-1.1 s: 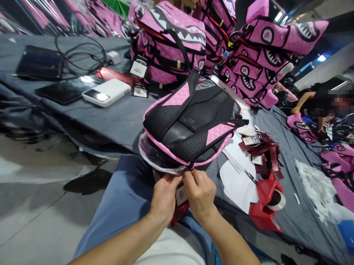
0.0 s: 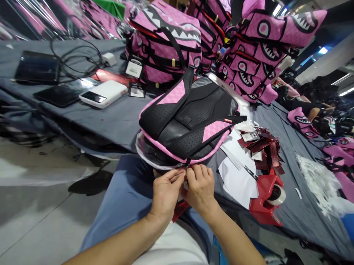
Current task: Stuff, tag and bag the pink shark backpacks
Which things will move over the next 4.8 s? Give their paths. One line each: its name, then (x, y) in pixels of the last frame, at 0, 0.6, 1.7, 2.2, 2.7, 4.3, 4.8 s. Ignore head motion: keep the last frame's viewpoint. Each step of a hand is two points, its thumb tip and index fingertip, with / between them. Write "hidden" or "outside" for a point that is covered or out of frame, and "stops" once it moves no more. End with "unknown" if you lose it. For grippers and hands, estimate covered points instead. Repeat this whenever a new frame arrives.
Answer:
pink and black shark backpack: (188, 120) (187, 122) hidden (188, 121) (187, 121) (198, 145) (203, 132)
red and black hang tags: (180, 205) (185, 196) hidden (191, 198) (188, 196) hidden hidden
left hand: (190, 173)/(186, 170) (193, 170)/(193, 165) unknown
right hand: (184, 174)/(186, 173) (192, 166)/(190, 170) (284, 224)/(276, 232) (196, 176)/(198, 181) (198, 168)/(197, 171) (225, 188)/(223, 183) (206, 127)/(202, 118)

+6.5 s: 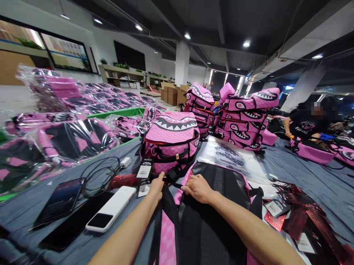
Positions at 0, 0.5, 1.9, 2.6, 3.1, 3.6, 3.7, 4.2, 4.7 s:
pink and black shark backpack: (210, 219) (215, 233) (214, 223) (229, 242) (216, 254) (210, 225) (211, 225) outside (202, 259)
right hand: (181, 186)/(186, 193) (190, 165)/(186, 163) (251, 204)/(250, 202) (290, 204)/(288, 202) (240, 178)/(245, 177) (228, 184)/(230, 173) (228, 186)/(230, 175) (221, 212)/(220, 200) (215, 186)/(218, 184)

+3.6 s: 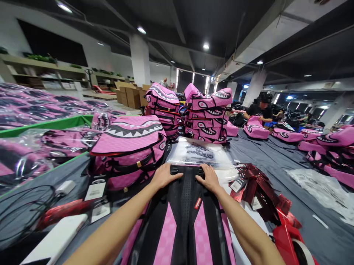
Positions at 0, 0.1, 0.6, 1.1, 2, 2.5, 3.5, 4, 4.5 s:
pink and black shark backpack: (183, 219) (183, 219) outside (179, 253) (175, 226) (169, 238) (174, 235) (177, 246) (177, 230)
right hand: (197, 177)/(198, 167) (197, 179)/(198, 169) (192, 204)/(190, 193) (186, 183)/(190, 180) (193, 184)/(192, 174) (175, 219)/(174, 210) outside (192, 190)/(190, 180) (203, 162)/(201, 163)

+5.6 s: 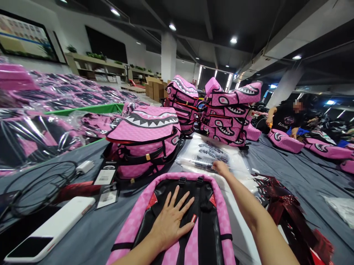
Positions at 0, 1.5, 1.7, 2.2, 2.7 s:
pink and black shark backpack: (178, 232) outside stops
clear plastic packing bag: (209, 155) (200, 194) (197, 201) (194, 219) (193, 211)
left hand: (192, 222)/(196, 198) (197, 223)/(197, 223) (194, 234)/(189, 238) (179, 253)/(183, 230) (124, 236)/(130, 225)
right hand: (213, 167)/(214, 168) (205, 244)/(207, 247) (209, 232)/(211, 241) (195, 227)/(205, 223) (253, 235)/(244, 232)

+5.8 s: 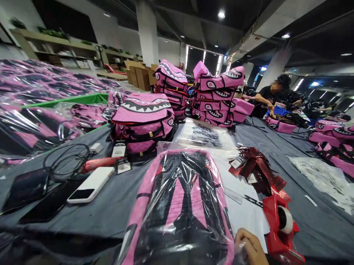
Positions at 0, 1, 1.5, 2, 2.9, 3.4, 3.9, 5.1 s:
pink and black shark backpack: (183, 210) (183, 210) (183, 179) stops
red and black hang tags: hidden (205, 254) (205, 254) (205, 254) outside hidden hidden hidden

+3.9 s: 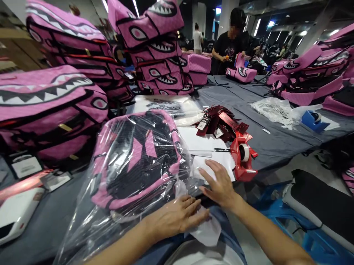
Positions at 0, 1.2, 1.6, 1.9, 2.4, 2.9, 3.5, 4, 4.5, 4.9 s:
clear plastic packing bag: (127, 180) (138, 176) (146, 179) (139, 187) (143, 186) (160, 176) (143, 182) (137, 177) (138, 174) (133, 176)
left hand: (194, 218)/(208, 212) (201, 182)/(203, 174) (70, 255)/outside unknown
right hand: (199, 188)/(196, 177) (222, 171)/(223, 171) (220, 179)/(225, 182) (228, 184)/(228, 185) (220, 173)/(221, 177) unknown

